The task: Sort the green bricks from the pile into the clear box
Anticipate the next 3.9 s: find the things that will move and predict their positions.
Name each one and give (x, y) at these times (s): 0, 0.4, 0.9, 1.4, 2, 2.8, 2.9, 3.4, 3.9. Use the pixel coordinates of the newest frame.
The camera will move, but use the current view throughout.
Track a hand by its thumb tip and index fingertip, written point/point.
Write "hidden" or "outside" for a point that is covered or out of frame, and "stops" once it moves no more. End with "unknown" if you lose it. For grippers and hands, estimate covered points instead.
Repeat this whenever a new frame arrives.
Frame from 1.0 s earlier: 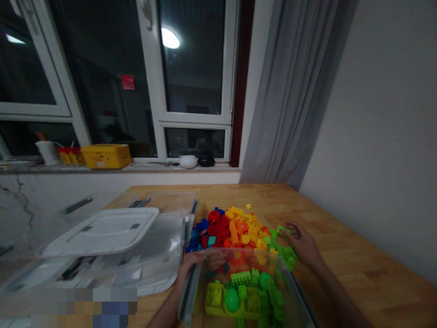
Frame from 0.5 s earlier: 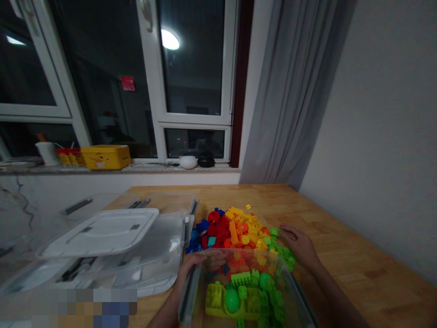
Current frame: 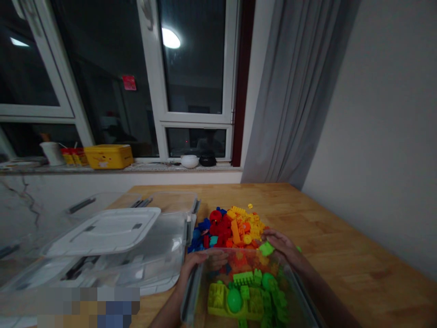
light green brick: (266, 249) (268, 262) hidden hidden hidden hidden hidden hidden hidden
right hand: (270, 239)/(265, 233) (272, 252)/(264, 244) (290, 227)/(290, 227) (282, 235)/(280, 230) (281, 237)/(278, 233) (283, 236)/(281, 232) (283, 236)/(281, 232) (285, 235)/(282, 234) (287, 233)/(285, 231)

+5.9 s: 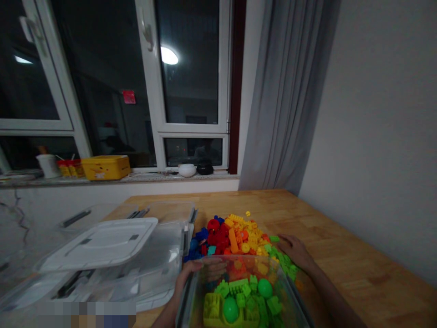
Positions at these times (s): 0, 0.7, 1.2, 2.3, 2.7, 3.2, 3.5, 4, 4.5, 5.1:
small light green brick: hidden hidden hidden hidden (268, 248) (268, 248) (268, 248) (267, 247) (265, 237) (266, 263)
right hand: (280, 242)/(279, 236) (279, 243)/(278, 242) (282, 239)/(281, 240) (266, 258)/(262, 253) (282, 234)/(280, 233) (276, 247)/(273, 245) (275, 250)/(272, 247) (276, 249)/(274, 248) (271, 240)/(269, 235) (272, 265)/(266, 254)

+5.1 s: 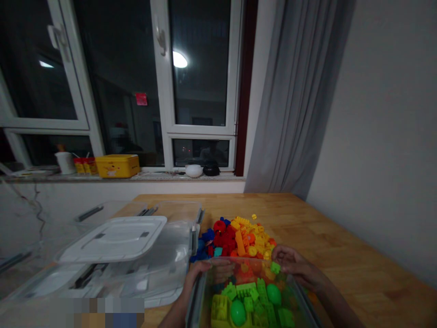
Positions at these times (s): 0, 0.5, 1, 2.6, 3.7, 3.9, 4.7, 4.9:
small light green brick: (275, 268) (281, 257) (273, 242) hidden hidden hidden hidden hidden
square light green brick: hidden hidden hidden (276, 253) (276, 254) (276, 254) (276, 248) (273, 270)
right hand: (283, 270)/(275, 259) (287, 259)/(283, 253) (279, 243)/(277, 243) (276, 248)/(278, 250) (277, 248)/(278, 255) (277, 248)/(278, 255) (281, 244)/(277, 245) (277, 263)/(277, 264)

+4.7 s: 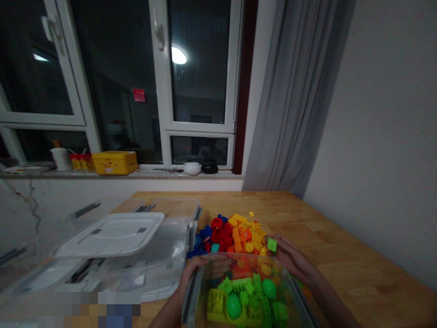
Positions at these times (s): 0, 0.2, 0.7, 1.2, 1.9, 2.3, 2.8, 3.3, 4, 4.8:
square light green brick: (272, 244) (269, 265) (265, 281) (265, 281) (265, 281) (265, 281) (265, 281) (265, 281) hidden hidden
dark green brick: hidden hidden hidden hidden hidden (271, 242) (268, 246) (266, 260) (254, 271) (254, 271)
right hand: (276, 240)/(273, 241) (273, 258)/(272, 259) (277, 236)/(273, 239) (274, 249)/(273, 251) (276, 252)/(273, 248) (274, 245)/(273, 238) (273, 250)/(269, 240) (270, 261)/(264, 251) (280, 237)/(279, 237) (278, 251)/(281, 253)

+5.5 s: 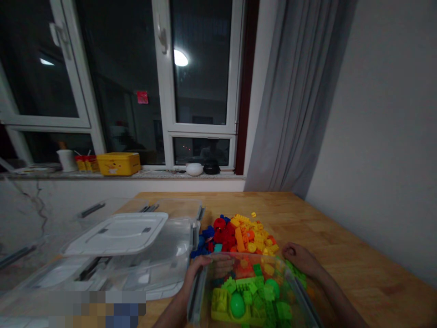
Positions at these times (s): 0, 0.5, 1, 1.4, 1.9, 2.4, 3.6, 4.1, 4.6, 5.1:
tiny light green brick: hidden hidden (280, 245) (275, 239) (274, 263) hidden hidden hidden hidden hidden
right hand: (286, 254)/(285, 254) (285, 250)/(285, 254) (283, 246)/(282, 243) (278, 243)/(275, 238) (278, 266)/(273, 261) (285, 241)/(287, 240) (290, 251)/(288, 250) (290, 254)/(286, 247) (289, 239)/(288, 236) (280, 249)/(277, 246)

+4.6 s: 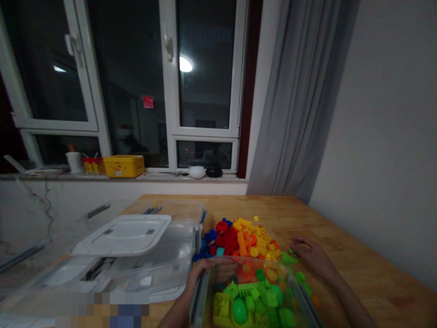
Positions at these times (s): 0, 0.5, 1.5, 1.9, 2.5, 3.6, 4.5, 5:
small light green brick: (291, 251) (281, 254) (277, 279) hidden hidden hidden hidden hidden
small light green brick: hidden hidden hidden (286, 257) (285, 254) (283, 244) hidden hidden
right hand: (292, 244)/(291, 241) (283, 253)/(280, 250) (283, 267)/(279, 262) (293, 241)/(291, 240) (284, 255)/(283, 252) (287, 243)/(283, 243) (289, 256)/(280, 249) (290, 256)/(292, 252)

